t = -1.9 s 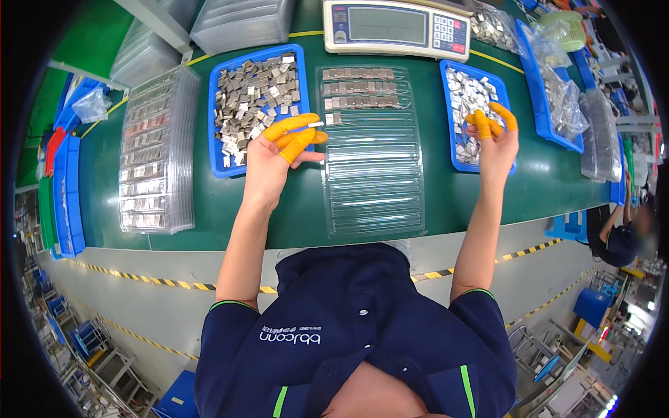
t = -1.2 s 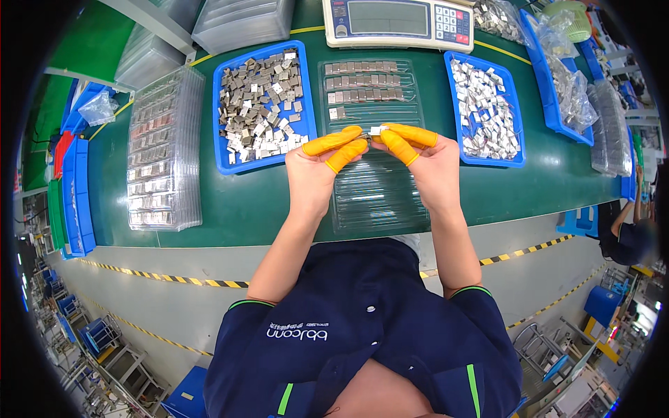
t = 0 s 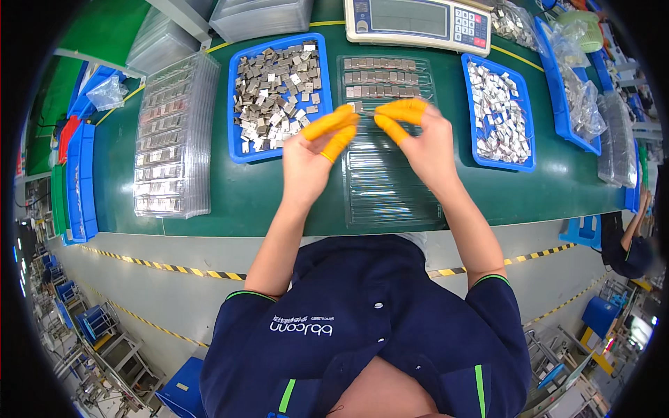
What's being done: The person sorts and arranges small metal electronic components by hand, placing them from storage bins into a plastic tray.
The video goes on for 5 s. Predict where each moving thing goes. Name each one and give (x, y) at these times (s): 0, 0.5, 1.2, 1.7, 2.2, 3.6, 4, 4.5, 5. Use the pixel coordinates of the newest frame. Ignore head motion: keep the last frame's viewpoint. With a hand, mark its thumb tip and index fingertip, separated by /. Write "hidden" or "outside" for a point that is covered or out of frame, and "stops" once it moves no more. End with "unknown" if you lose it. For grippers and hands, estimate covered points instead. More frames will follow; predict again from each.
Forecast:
small metal connector shell: (366, 116) (348, 134) (349, 131) (370, 109) stops
small metal connector shell: hidden hidden hidden hidden hidden (318, 132) (324, 143) (320, 150) (377, 141)
white plastic connector insert: hidden hidden hidden hidden hidden hidden hidden (506, 115) (392, 140)
left hand: (351, 133)/(352, 118) (352, 147)/(350, 146) (352, 141)/(360, 146) (349, 198)/(342, 179) (345, 189)/(343, 174) (311, 143)/(312, 126) (321, 154)/(315, 137) (314, 159)/(311, 141) (366, 150)/(365, 130)
right hand: (386, 123)/(383, 113) (366, 153)/(358, 137) (372, 148)/(370, 133) (389, 115)/(385, 106) (436, 102)/(437, 90) (502, 126)/(507, 119) (507, 118)/(516, 114) (505, 121)/(511, 112) (409, 147)/(412, 129)

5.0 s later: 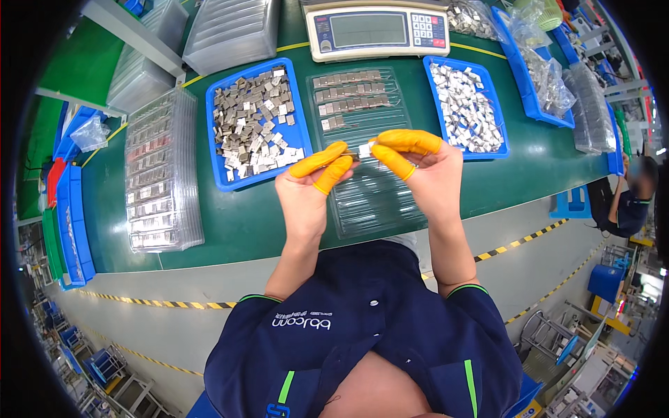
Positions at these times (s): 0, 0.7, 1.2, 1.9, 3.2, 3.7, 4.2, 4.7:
small metal connector shell: (351, 154) (362, 158) (366, 170) (321, 153) (346, 120) stops
small metal connector shell: hidden hidden hidden hidden hidden hidden (277, 134) (288, 119)
left hand: (343, 164)/(339, 145) (352, 170)/(347, 154) (357, 180)/(357, 164) (324, 163)/(327, 158) (277, 158)/(279, 149) (271, 143)/(264, 137) (272, 139)/(271, 131) (276, 127)/(276, 111)
right hand: (381, 155)/(382, 138) (376, 170)/(382, 154) (371, 184)/(366, 168) (345, 156)/(337, 145) (363, 126)/(361, 118) (467, 126)/(472, 117) (471, 112)/(474, 106) (472, 108)/(477, 100)

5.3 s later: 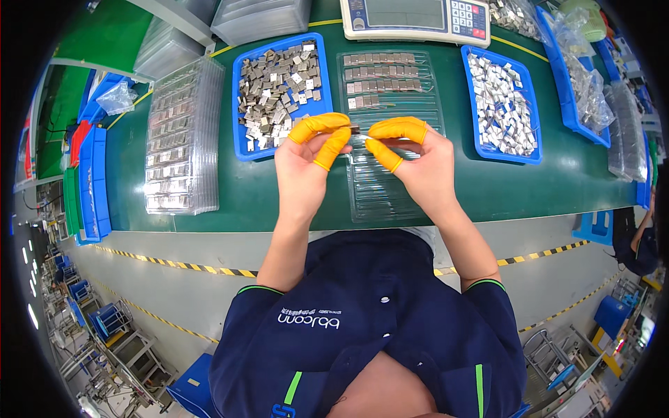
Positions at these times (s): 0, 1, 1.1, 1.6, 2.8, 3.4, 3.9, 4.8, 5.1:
small metal connector shell: (353, 130) (364, 130) (367, 131) (371, 136) (378, 131) (358, 118) (383, 97) stops
white plastic connector insert: (363, 136) (377, 131) (377, 131) (378, 134) hidden hidden hidden hidden hidden
left hand: (342, 135)/(340, 118) (358, 143)/(352, 126) (359, 144)/(353, 126) (364, 148)/(356, 133) (376, 142)/(374, 133) (361, 127)/(365, 122) (340, 133)/(338, 122) (301, 124)/(297, 113) (297, 115)/(292, 108)
right hand: (376, 146)/(379, 132) (390, 136)/(394, 120) (389, 136)/(394, 120) (391, 138)/(396, 121) (389, 143)/(386, 129) (395, 125)/(392, 100) (408, 103)/(401, 96) (491, 112)/(496, 102) (512, 103)/(514, 97)

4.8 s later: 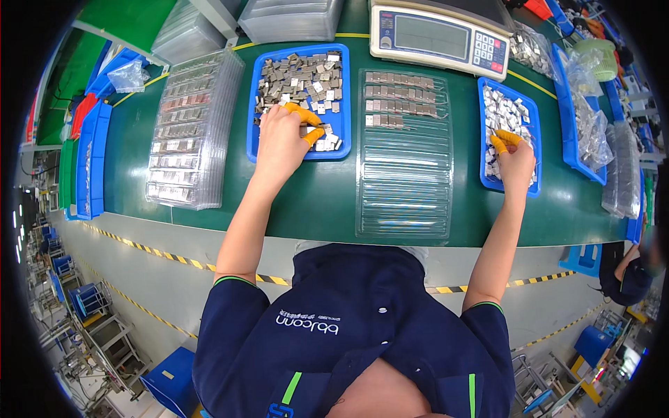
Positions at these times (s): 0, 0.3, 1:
small metal connector shell: hidden (318, 112) (388, 131)
white plastic connector insert: hidden (517, 131) (397, 133)
left hand: (315, 132)/(312, 120) (313, 123)/(308, 115) (381, 143)/(378, 125)
right hand: (497, 143)/(503, 134) (518, 137)/(521, 131) (407, 140)/(404, 127)

